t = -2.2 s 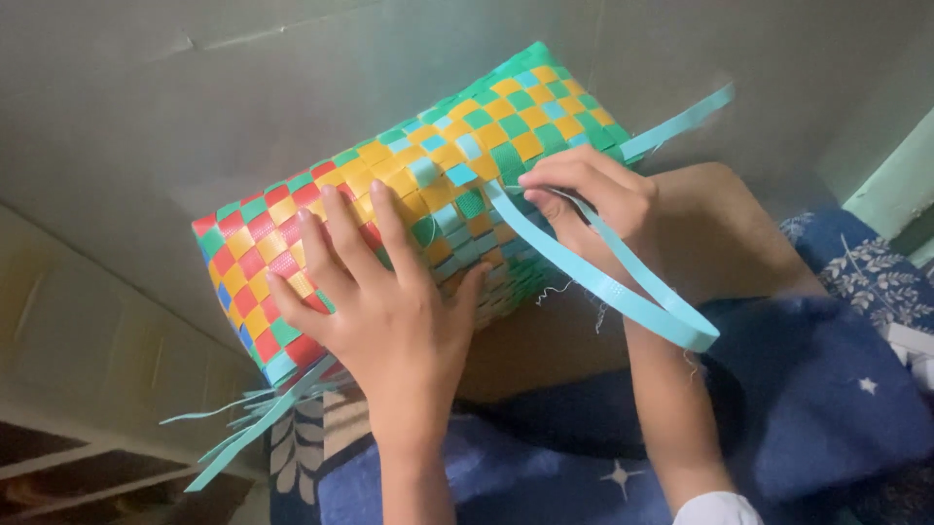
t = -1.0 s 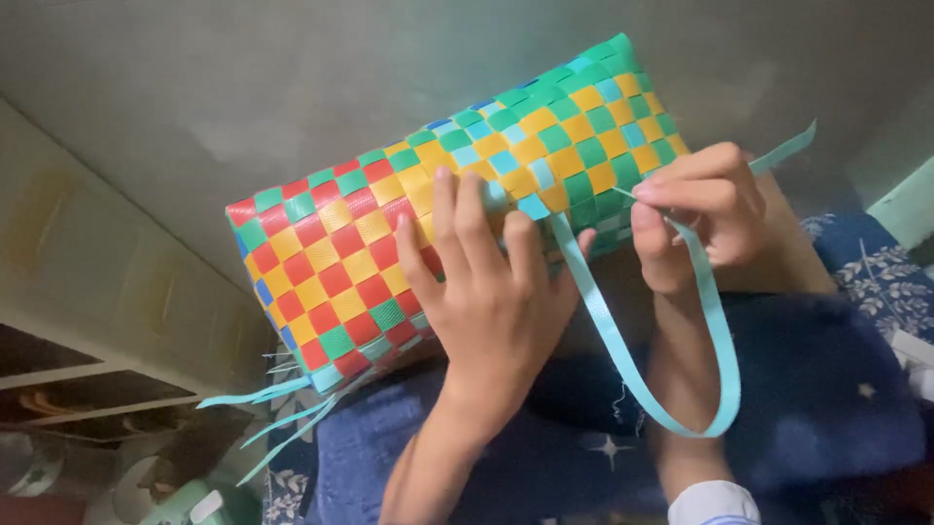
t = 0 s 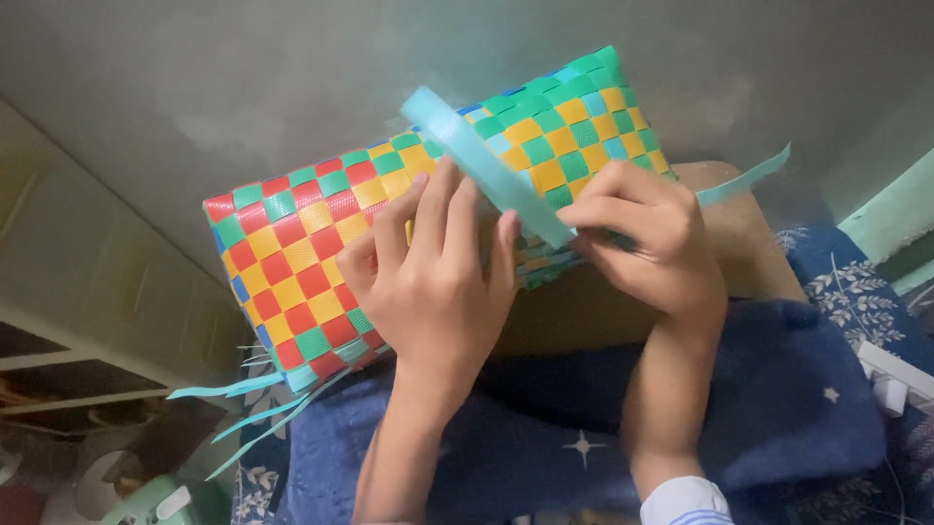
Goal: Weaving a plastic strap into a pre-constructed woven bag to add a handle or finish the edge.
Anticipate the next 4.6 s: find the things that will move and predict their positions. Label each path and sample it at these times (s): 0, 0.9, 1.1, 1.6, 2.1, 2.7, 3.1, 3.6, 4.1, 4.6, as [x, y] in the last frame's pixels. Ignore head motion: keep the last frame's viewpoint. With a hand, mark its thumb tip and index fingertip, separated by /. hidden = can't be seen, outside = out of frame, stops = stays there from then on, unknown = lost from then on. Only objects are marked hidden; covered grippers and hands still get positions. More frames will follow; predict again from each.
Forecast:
multicolored woven plastic bag: [430, 219] [438, 213] [438, 213] [445, 209] [445, 213] [446, 209] [447, 204] [450, 209] [447, 204] [441, 207]
long light blue plastic strap: [445, 124] [456, 140] [445, 250] [501, 155] [506, 156] [443, 241] [501, 173] [536, 126] [562, 123] [508, 83]
left hand: [500, 203]/[471, 200] [517, 193]/[471, 191] [519, 195]/[474, 181] [518, 198]/[473, 181] [525, 197]/[477, 181] [522, 192]/[478, 196] [510, 200]/[474, 200] [530, 193]/[480, 170] stops
right hand: [564, 219]/[566, 227] [558, 233]/[557, 251] [557, 238]/[546, 250] [592, 229]/[564, 239] [575, 224]/[554, 241] [570, 203]/[564, 241] [589, 196]/[585, 230] [565, 223]/[570, 228] [562, 229]/[575, 229] [563, 287]/[610, 279]

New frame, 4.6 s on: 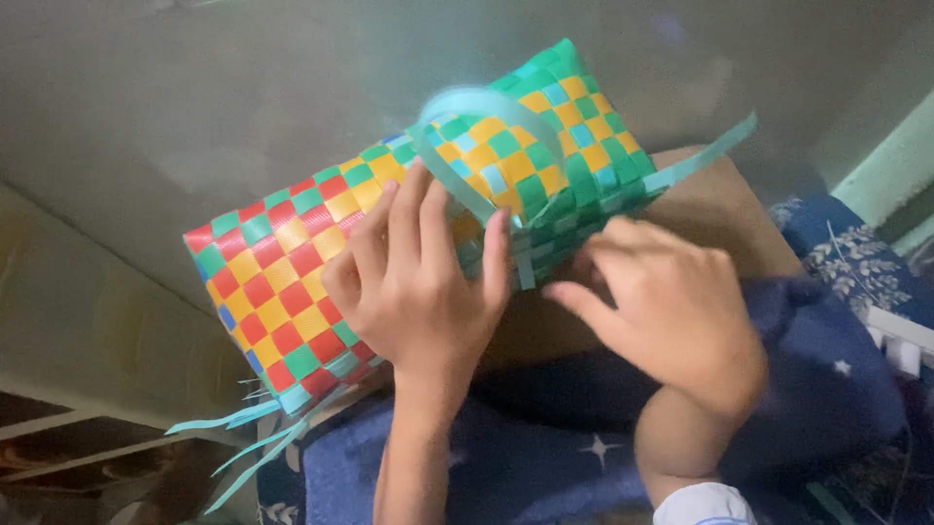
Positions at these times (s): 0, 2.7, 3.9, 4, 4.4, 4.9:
long light blue plastic strap: [467, 102] [587, 383] [587, 383] [587, 383] [619, 370] [594, 386]
left hand: [501, 203]/[444, 185] [490, 261]/[501, 206] [504, 251]/[501, 203] [502, 254]/[500, 203] [507, 261]/[501, 208] [500, 251]/[499, 201]

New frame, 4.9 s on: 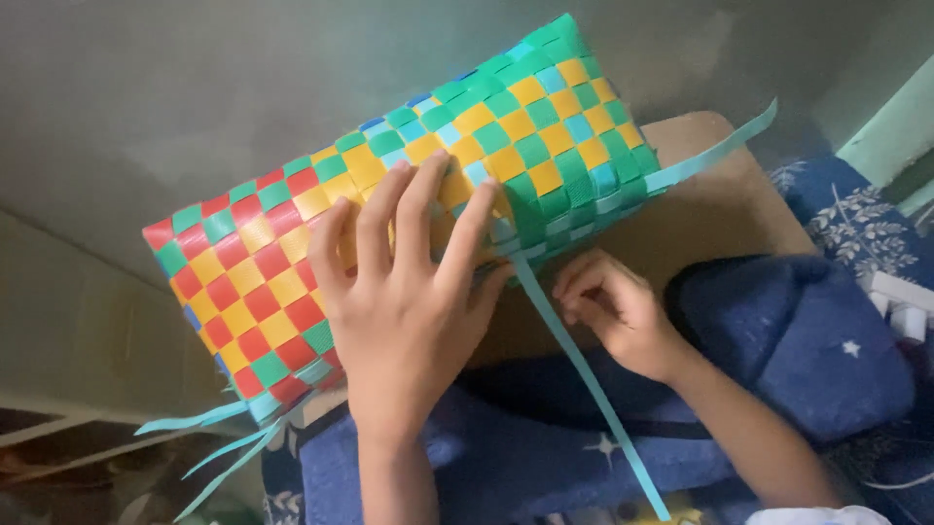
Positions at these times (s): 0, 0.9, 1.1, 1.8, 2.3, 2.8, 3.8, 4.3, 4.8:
long light blue plastic strap: [591, 382] [591, 382] [591, 382] [591, 382] [580, 380] [661, 304] [616, 245] [574, 250] [580, 244]
right hand: [571, 299]/[572, 304] [550, 350]/[551, 343] [573, 291]/[571, 261] [636, 219]/[642, 227] [651, 461]/[553, 444] [669, 430]/[605, 419] [676, 231]/[655, 224] [612, 236]/[614, 241] [629, 224]/[641, 220]

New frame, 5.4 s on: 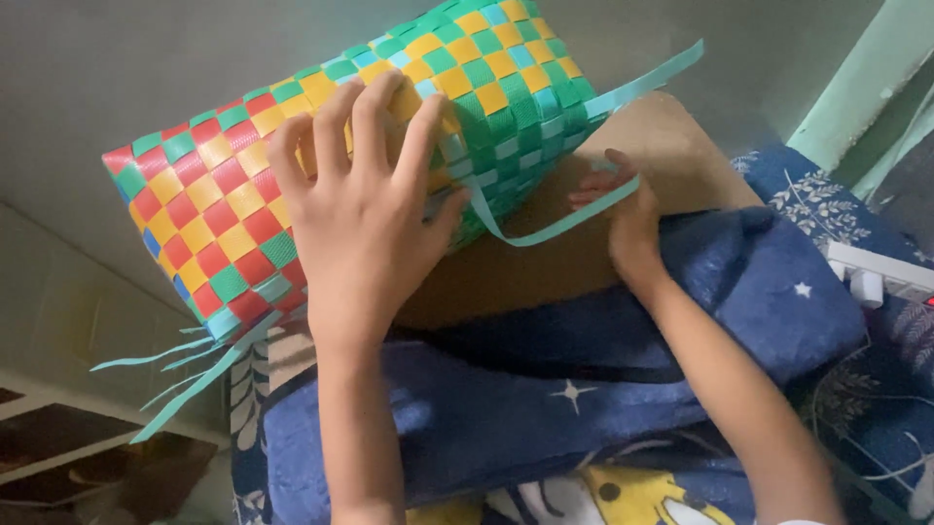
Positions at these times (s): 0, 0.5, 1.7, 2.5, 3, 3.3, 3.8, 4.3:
multicolored woven plastic bag: [355, 153] [359, 157] [363, 162] [361, 166] [361, 164] [357, 166] [362, 171] [355, 166]
long light blue plastic strap: [566, 223] [590, 296] [588, 284] [611, 225] [608, 224] [502, 252] [562, 252] [505, 265]
left hand: [445, 177]/[431, 105] [454, 179]/[435, 103] [493, 177]/[439, 110] [484, 173]/[441, 112] [506, 183]/[449, 112] [497, 184]/[448, 117] [498, 186]/[449, 107] [514, 182]/[450, 113]
right hand: [621, 170]/[603, 158] [473, 255]/[472, 245] [503, 203]/[498, 188] [515, 199]/[506, 182] [494, 196]/[522, 217] [497, 194]/[502, 203] [502, 177]/[510, 193] [494, 189]/[491, 196]

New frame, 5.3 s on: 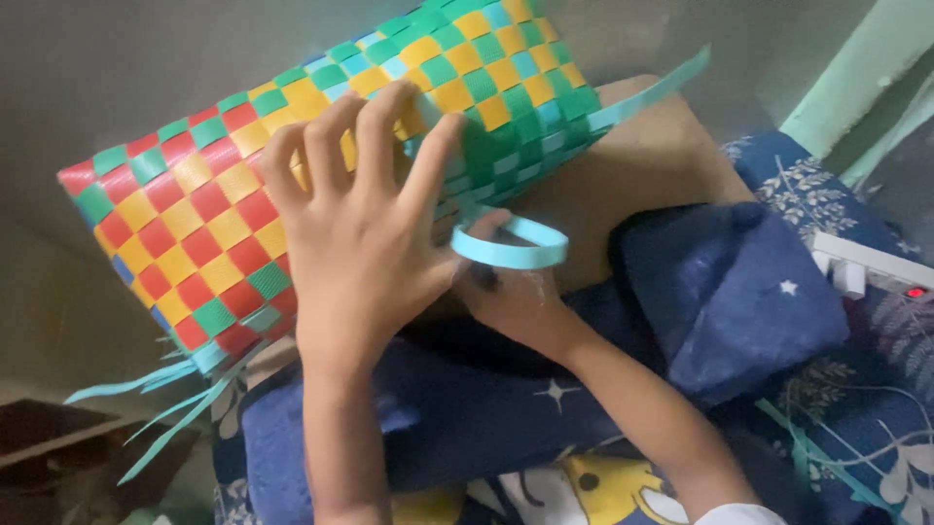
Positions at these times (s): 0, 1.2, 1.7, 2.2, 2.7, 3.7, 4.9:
multicolored woven plastic bag: [336, 175] [320, 181] [329, 181] [328, 178] [331, 182] [329, 179] [337, 196]
long light blue plastic strap: [518, 255] [533, 311] [551, 325] [532, 334] [534, 339] [506, 345] [512, 295]
left hand: [519, 202]/[445, 119] [467, 188]/[424, 136] [414, 174]/[437, 146] [423, 172]/[443, 144] [437, 176]/[443, 151] [421, 180]/[441, 146] [454, 197]/[455, 174]
right hand: [464, 253]/[474, 229] [572, 411]/[613, 429] [600, 443]/[630, 470] [574, 470]/[601, 490] [582, 485]/[598, 507] [531, 495]/[550, 501] [494, 272]/[546, 266]

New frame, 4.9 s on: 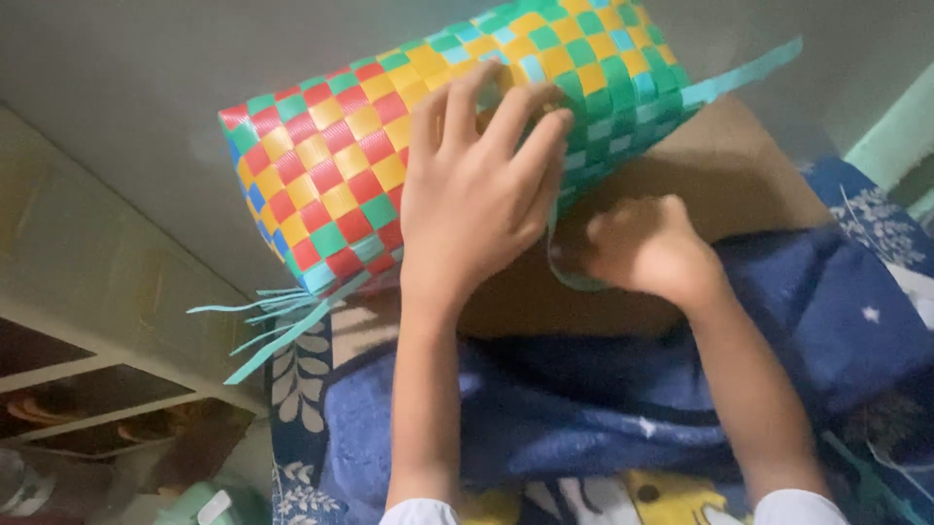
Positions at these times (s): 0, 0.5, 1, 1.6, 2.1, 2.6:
multicolored woven plastic bag: [452, 134] [472, 124] [457, 131] stops
long light blue plastic strap: [572, 280] [576, 314] [570, 328] [578, 358] [535, 340] [542, 234]
right hand: [557, 255]/[607, 256] [551, 275]/[581, 276] [558, 275]/[534, 282] [594, 324]/[543, 311] [514, 361]/[508, 368] [537, 238]/[571, 243]

